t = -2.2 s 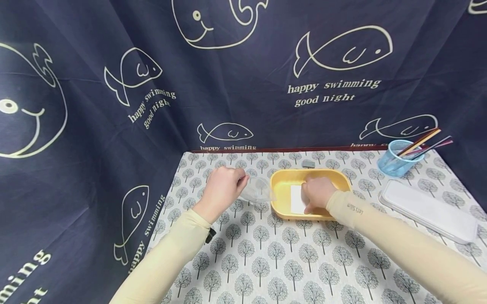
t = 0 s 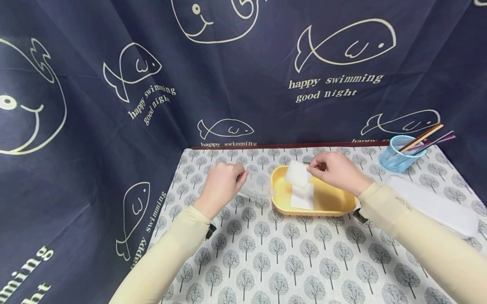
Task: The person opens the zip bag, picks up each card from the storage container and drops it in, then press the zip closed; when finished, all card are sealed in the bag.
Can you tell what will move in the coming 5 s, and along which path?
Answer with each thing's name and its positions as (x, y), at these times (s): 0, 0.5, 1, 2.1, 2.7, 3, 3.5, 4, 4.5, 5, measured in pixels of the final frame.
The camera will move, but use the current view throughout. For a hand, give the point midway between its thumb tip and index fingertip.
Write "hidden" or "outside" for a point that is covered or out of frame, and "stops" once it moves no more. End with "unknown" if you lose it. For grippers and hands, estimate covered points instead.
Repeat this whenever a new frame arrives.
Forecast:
white card: (298, 174) (291, 162) (277, 166) (257, 186) hidden hidden hidden hidden hidden hidden
right hand: (314, 170) (311, 163) (301, 170) (268, 191) (263, 189) (264, 190) (263, 188) (275, 179) (297, 174) (311, 183)

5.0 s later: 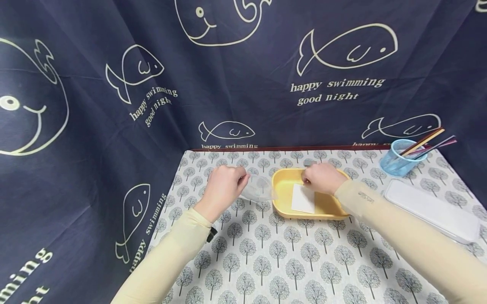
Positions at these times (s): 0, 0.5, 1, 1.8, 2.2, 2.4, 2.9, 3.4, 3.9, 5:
white card: (304, 198) (304, 198) (304, 198) (303, 199) (304, 199) (303, 198) (300, 196) (301, 193) (299, 182) (272, 177)
right hand: (312, 185) (314, 202) (316, 201) (313, 195) (319, 192) (318, 191) (313, 187) (314, 184) (316, 175) (296, 176)

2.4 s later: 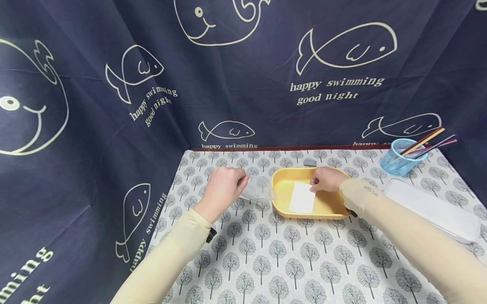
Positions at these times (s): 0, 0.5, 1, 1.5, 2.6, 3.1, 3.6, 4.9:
white card: (302, 198) (300, 195) (301, 193) (298, 181) (270, 176) (260, 188) (257, 190) hidden
right hand: (318, 191) (313, 186) (314, 184) (316, 175) (295, 176) (276, 185) (267, 188) (264, 187)

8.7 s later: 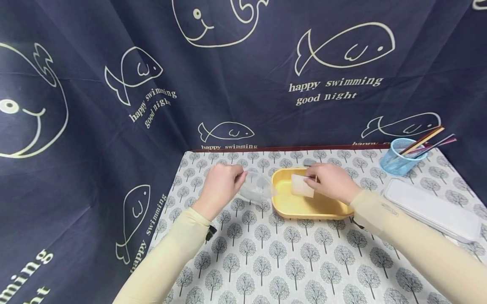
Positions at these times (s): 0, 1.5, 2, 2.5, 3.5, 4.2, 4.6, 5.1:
clear plastic zip bag: (256, 187) (256, 187) (256, 187) (256, 187) (255, 186) (254, 179) (250, 178) (246, 180)
white card: (303, 186) (265, 173) (257, 185) (256, 187) hidden hidden hidden hidden
left hand: (249, 175) (250, 173) (250, 173) (251, 174) (251, 174) (246, 166) (241, 168) (238, 172)
right hand: (310, 180) (281, 172) (270, 183) (267, 185) (266, 186) (270, 178) (268, 174) (262, 167)

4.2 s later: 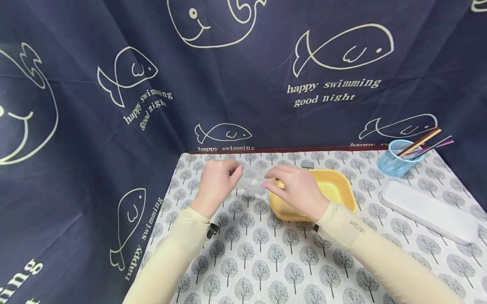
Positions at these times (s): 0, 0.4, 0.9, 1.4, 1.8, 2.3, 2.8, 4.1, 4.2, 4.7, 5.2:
clear plastic zip bag: (253, 182) (248, 182) (244, 184) (245, 189) (245, 191) (246, 191) (247, 191) (245, 192) (245, 193) (244, 194) (240, 197)
left hand: (244, 169) (238, 171) (236, 175) (238, 179) (245, 179) (246, 180) (246, 180) (235, 180) (233, 180) (232, 183) (226, 186)
right hand: (268, 181) (266, 177) (261, 170) (253, 178) (248, 179) (248, 180) (249, 181) (257, 181) (258, 180) (260, 180) (260, 185)

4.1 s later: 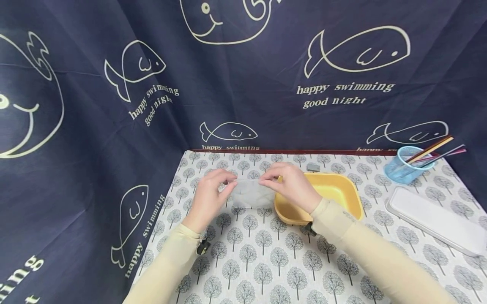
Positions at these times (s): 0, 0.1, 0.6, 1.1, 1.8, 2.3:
clear plastic zip bag: (252, 194) (252, 194) (250, 196) (247, 199) (238, 216) (239, 217)
left hand: (241, 181) (240, 181) (238, 184) (233, 187) (223, 202) (227, 195)
right hand: (264, 183) (265, 182) (267, 182) (267, 187) (261, 198) (262, 194)

